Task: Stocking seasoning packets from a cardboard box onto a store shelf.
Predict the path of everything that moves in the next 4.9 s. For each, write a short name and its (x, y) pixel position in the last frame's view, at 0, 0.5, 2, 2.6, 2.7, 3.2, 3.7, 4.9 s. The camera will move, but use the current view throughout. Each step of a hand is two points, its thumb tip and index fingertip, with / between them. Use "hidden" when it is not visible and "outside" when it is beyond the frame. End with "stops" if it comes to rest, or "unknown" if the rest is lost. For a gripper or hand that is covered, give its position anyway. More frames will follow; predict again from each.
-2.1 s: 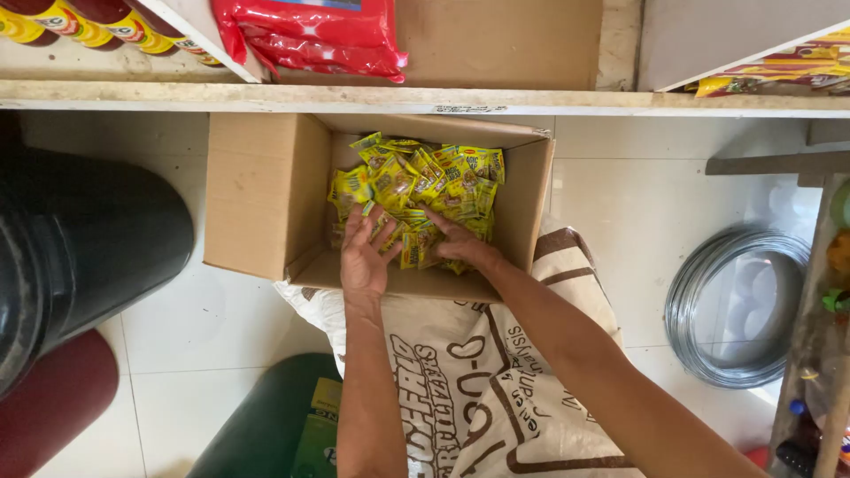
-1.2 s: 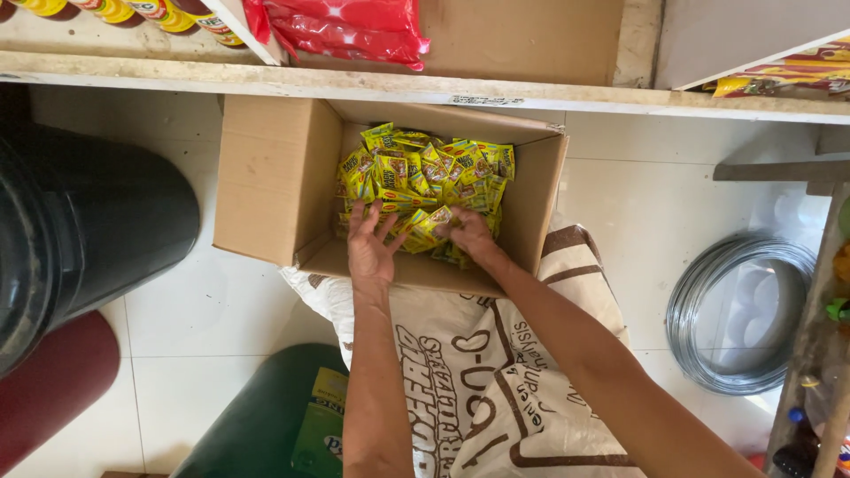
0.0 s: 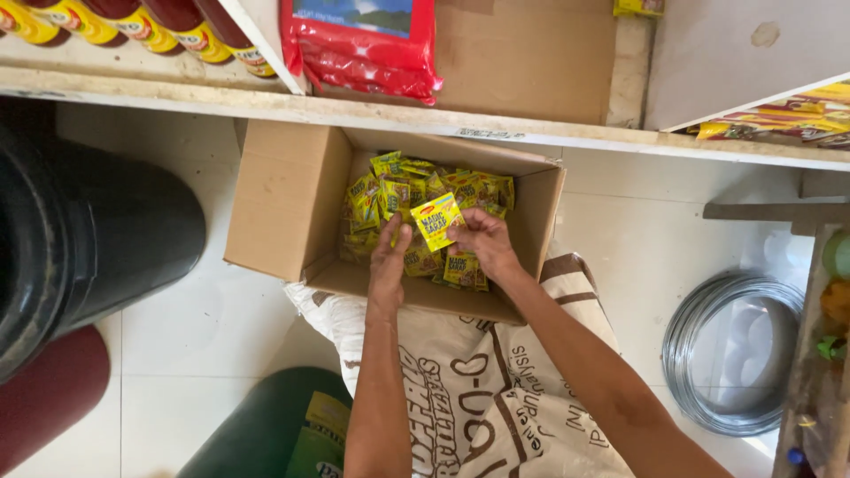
yellow Magic Sarap seasoning packet: (437, 220) (430, 221) outside outside stops
left hand: (407, 228)/(399, 216) (411, 234)/(407, 234) (481, 103)/(456, 32) (492, 96)/(455, 35) (501, 113)/(458, 40) (510, 126)/(462, 43) (511, 124)/(462, 43) (493, 128)/(454, 52)
right hand: (451, 231)/(452, 222) (439, 232)/(435, 214) (471, 8)/outside (454, 23)/outside (454, 24)/(458, 1) (450, 17)/outside (445, 21)/outside (512, 68)/(509, 42)

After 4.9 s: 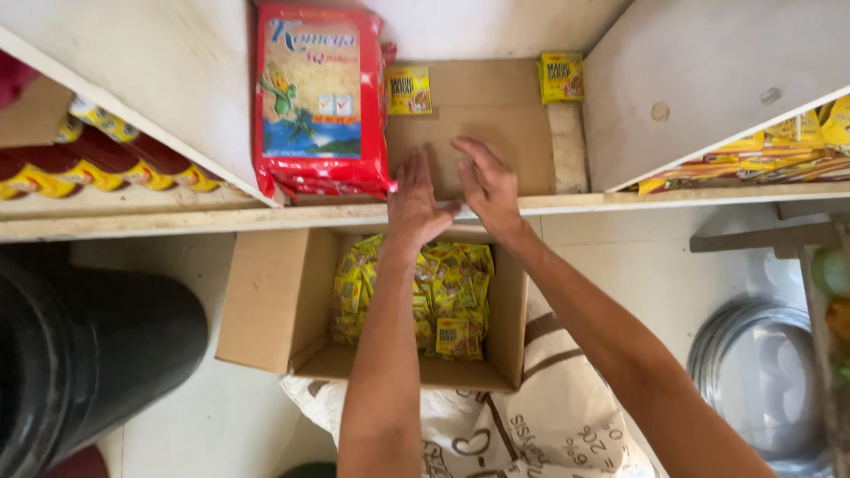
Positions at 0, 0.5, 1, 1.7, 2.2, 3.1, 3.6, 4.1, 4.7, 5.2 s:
yellow Magic Sarap seasoning packet: hidden hidden (396, 299) (408, 292) (422, 255) (413, 133) (409, 133) stops
yellow Magic Sarap seasoning packet: (560, 77) (560, 77) (560, 77) (560, 77) (560, 77) (560, 77) (560, 77) (560, 77) (564, 62) (507, 99)
left hand: (462, 207)/(417, 150) (390, 295)/(376, 272) (383, 308)/(367, 296) (398, 300)/(392, 296) (411, 267)/(404, 261) (448, 192)/(419, 153) stops
right hand: (464, 163)/(457, 143) (433, 302)/(419, 286) (414, 300)/(413, 297) (414, 301)/(413, 285) (440, 263)/(439, 245) (428, 143)/(428, 128) (423, 149)/(421, 128) (457, 125)/(454, 111) (545, 95)/(549, 80) (502, 138)/(497, 121)

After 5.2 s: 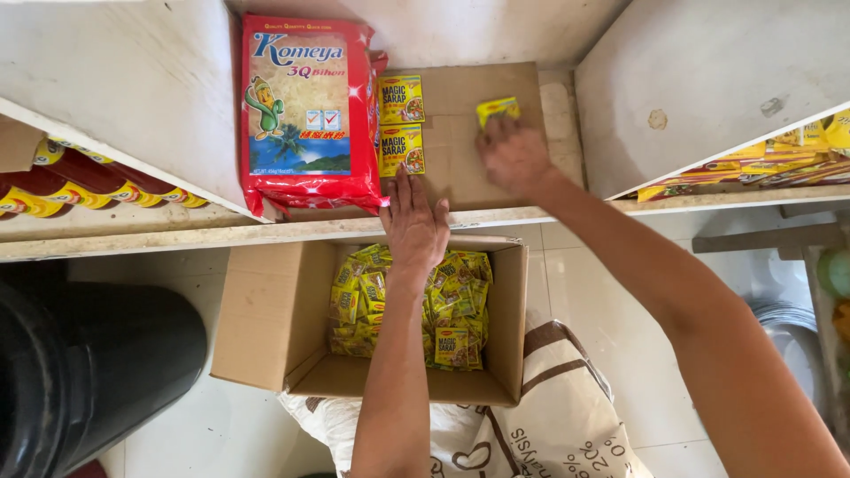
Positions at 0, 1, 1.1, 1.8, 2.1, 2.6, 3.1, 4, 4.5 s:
yellow Magic Sarap seasoning packet: (499, 117) (450, 136) (452, 135) (452, 142) (468, 135) (425, 166) (396, 175) (401, 182) (401, 182)
left hand: (442, 202)/(410, 176) (449, 207)/(410, 176) (449, 208)/(409, 178) (448, 206)/(412, 176) (451, 208)/(405, 172) (452, 212)/(386, 173) (445, 211)/(410, 186) stops
right hand: (495, 154)/(490, 137) (404, 167)/(391, 139) (403, 165)/(390, 138) (453, 148)/(461, 121) (466, 136)/(467, 115) (437, 161)/(421, 140) (410, 168)/(405, 149) (405, 139)/(400, 107) (401, 137)/(397, 112)

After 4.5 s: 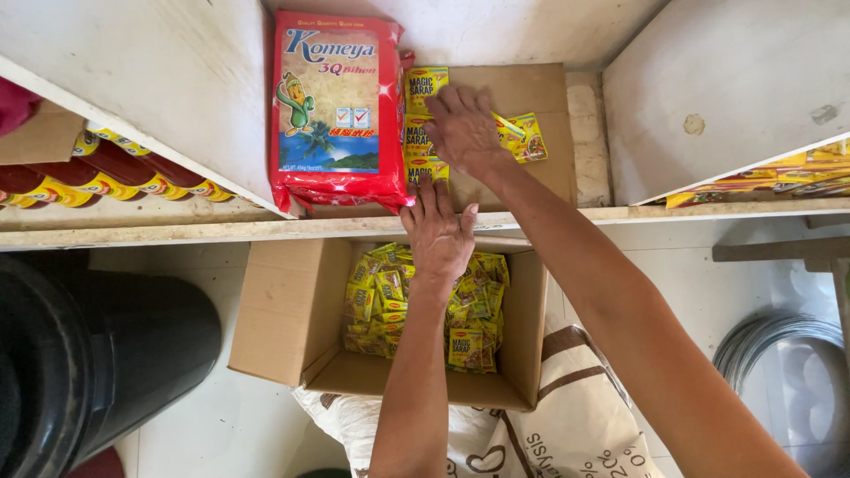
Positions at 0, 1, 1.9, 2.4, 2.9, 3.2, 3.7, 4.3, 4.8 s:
right hand: (428, 129)/(425, 104) (423, 146)/(429, 106) (428, 146)/(420, 103) (432, 155)/(423, 124) (443, 154)/(430, 109) (440, 152)/(426, 107) (440, 150)/(427, 110) (450, 128)/(442, 100) (486, 162)/(513, 119)

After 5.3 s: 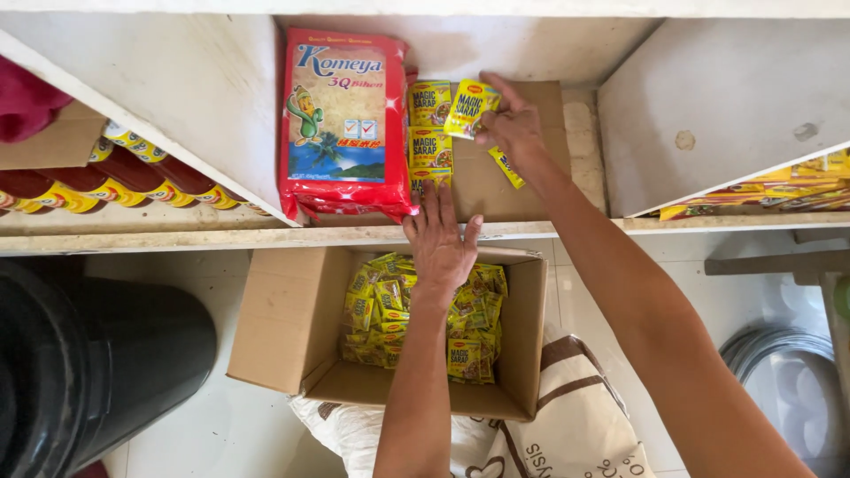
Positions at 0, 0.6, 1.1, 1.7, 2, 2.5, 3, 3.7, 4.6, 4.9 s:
yellow Magic Sarap seasoning packet: (470, 109) (424, 99) stops
yellow Magic Sarap seasoning packet: (509, 165) (509, 165) (509, 165) (509, 165) (509, 165) (521, 159) (439, 140) (429, 147) stops
right hand: (481, 114)/(483, 78) (449, 98)/(449, 88) (446, 95)/(447, 85) (440, 110)/(434, 97) (512, 105)/(515, 94) (525, 162)/(541, 154) (454, 138)/(460, 128) (444, 149)/(450, 138) (442, 143)/(467, 95) (450, 138)/(474, 94)

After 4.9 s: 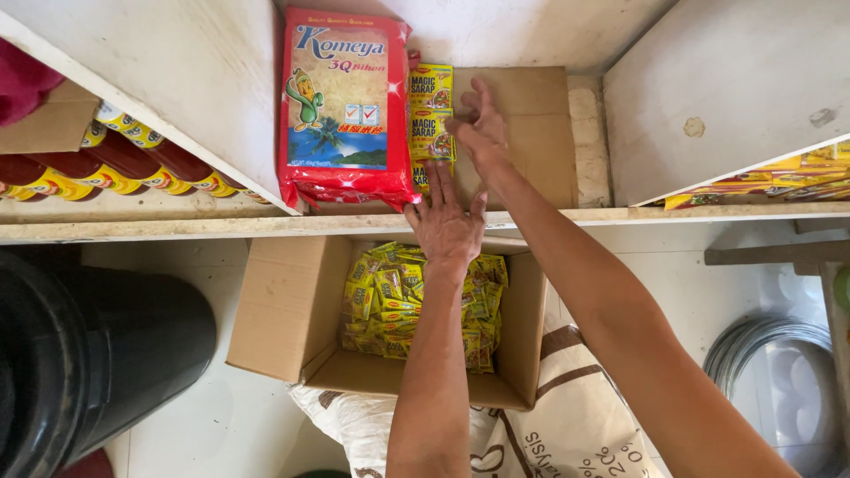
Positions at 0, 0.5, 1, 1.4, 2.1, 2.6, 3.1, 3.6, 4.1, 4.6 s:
yellow Magic Sarap seasoning packet: (432, 134) (440, 150) stops
yellow Magic Sarap seasoning packet: hidden hidden hidden hidden (420, 326) (441, 294) (455, 270) (435, 176) (439, 179) (444, 186)
left hand: (483, 196)/(437, 161) (453, 271)/(414, 230) (365, 330)/(363, 321) (358, 331)/(363, 323) (404, 327)/(395, 316) (436, 310)/(429, 304) (445, 300)/(434, 286) (443, 307)/(427, 293) (425, 316)/(408, 305) (409, 322)/(397, 314)
right hand: (451, 124)/(475, 80) (521, 232)/(519, 223) (454, 308)/(453, 299) (438, 353)/(425, 326) (432, 335)/(434, 332) (451, 315)/(447, 287) (471, 283)/(468, 257) (445, 186)/(445, 167) (452, 188)/(465, 150) (490, 265)/(489, 257)

